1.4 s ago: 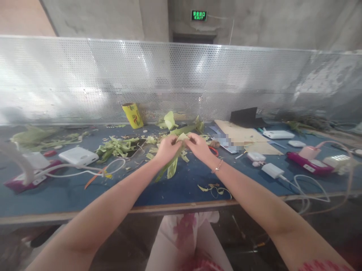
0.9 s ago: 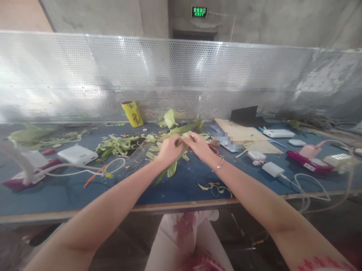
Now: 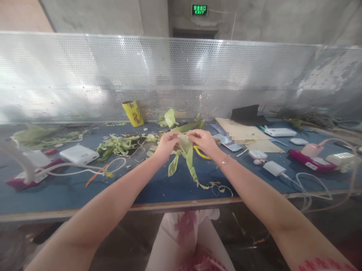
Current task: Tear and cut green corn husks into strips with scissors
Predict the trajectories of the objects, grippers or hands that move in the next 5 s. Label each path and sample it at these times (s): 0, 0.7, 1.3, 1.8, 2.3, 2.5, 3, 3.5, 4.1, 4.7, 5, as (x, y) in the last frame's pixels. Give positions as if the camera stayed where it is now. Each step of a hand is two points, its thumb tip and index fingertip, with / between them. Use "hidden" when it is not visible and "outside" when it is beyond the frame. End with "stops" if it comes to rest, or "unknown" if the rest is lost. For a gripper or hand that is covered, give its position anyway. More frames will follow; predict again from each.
long green corn husk: (188, 154) (182, 154) (188, 158) (189, 159) (189, 159) (190, 159) (186, 160) (184, 160) (188, 161) (184, 161) (187, 163)
left hand: (182, 139)/(182, 136) (180, 139)/(182, 138) (184, 137)/(183, 139) (185, 142)/(183, 140) stops
right hand: (187, 137)/(186, 137) (188, 138)/(185, 137) (188, 140)/(185, 139) (187, 140)/(186, 140) (188, 139)/(184, 140) (188, 140)/(185, 140) (189, 142)/(185, 143) stops

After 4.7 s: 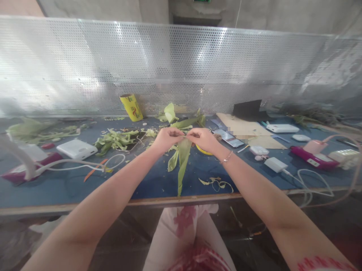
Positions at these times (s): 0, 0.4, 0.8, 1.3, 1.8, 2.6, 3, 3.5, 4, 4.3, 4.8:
long green corn husk: (183, 157) (186, 158) (189, 152) (187, 156) (188, 157) (186, 157) (188, 157) (186, 157) (184, 159) stops

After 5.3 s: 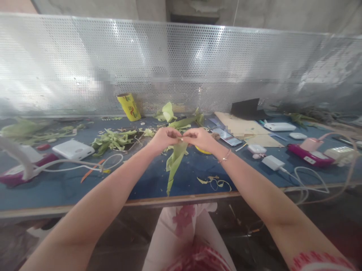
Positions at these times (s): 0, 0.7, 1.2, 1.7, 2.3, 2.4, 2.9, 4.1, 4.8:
left hand: (183, 143)/(181, 138) (183, 138)/(180, 137) (181, 141)/(179, 137) (184, 138)/(180, 137) (185, 133)/(182, 139) (184, 132)/(182, 139) (184, 136)/(183, 137) (184, 138)/(185, 136) (185, 134)/(183, 140)
right hand: (182, 140)/(182, 141) (184, 138)/(185, 140) (183, 138)/(184, 138) (187, 137)/(187, 137) stops

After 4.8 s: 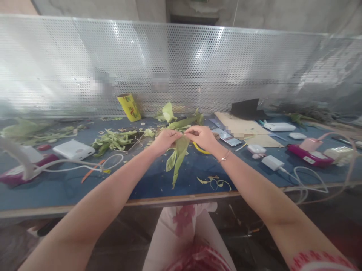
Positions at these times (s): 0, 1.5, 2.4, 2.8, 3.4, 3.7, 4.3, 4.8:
long green corn husk: (180, 153) (182, 154) (178, 153) (178, 152) (178, 150) (177, 151) (176, 148) (174, 147)

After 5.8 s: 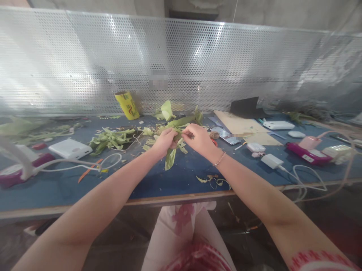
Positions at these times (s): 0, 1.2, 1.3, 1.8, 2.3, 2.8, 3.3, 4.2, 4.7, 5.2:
long green corn husk: (174, 142) (178, 143) (178, 144) (185, 145) (183, 137) (180, 134) (179, 135) (167, 127) (164, 124) (151, 116)
scissors with yellow and red handles: (199, 148) (199, 148) (199, 148) (199, 148) (199, 148) (199, 148) (199, 148) (197, 143) (198, 134) (191, 128)
left hand: (179, 135)/(175, 136) (182, 131)/(182, 134) (183, 133)/(183, 135) (185, 136)/(184, 137) (182, 132)/(182, 136) (180, 130)/(180, 134) (176, 130)/(177, 132) (163, 121)/(163, 122) (160, 120)/(159, 122) (148, 116)/(147, 119)
right hand: (184, 135)/(185, 138) (185, 130)/(185, 133) (185, 130)/(185, 132) (185, 131)/(184, 131) (186, 138)/(184, 122) (182, 141)/(183, 124) (189, 141)/(184, 136) (203, 147)/(202, 143) (204, 139)/(204, 139) (190, 138)/(195, 127)

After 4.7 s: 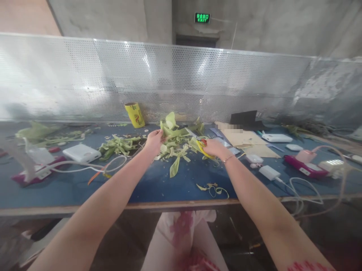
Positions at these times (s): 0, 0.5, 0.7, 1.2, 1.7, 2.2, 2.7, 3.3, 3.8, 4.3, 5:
long green corn husk: (169, 133) (158, 125) (158, 124) (171, 125) (167, 123) (175, 130) (176, 132) (176, 135) (173, 135) stops
scissors with yellow and red handles: (200, 143) (194, 138) (193, 139) (193, 140) (192, 140) (191, 141) (192, 138) (194, 139) (193, 141) (190, 143) (188, 143)
left hand: (166, 130)/(164, 132) (155, 126)/(154, 128) (156, 125)/(153, 128) (169, 130)/(166, 132) (164, 127)/(161, 130) (173, 132)/(170, 135) (173, 132)/(169, 136) (173, 134)/(169, 137) (170, 131)/(164, 134) (171, 133)/(164, 133) (174, 134)/(167, 135)
right hand: (205, 148)/(205, 149) (192, 147)/(197, 137) (189, 149)/(195, 139) (188, 148)/(194, 140) (188, 149)/(194, 142) (187, 147)/(195, 147) (187, 143)/(196, 147) (189, 146)/(197, 141) (188, 149)/(195, 145) (187, 151)/(192, 148) (185, 150)/(191, 150)

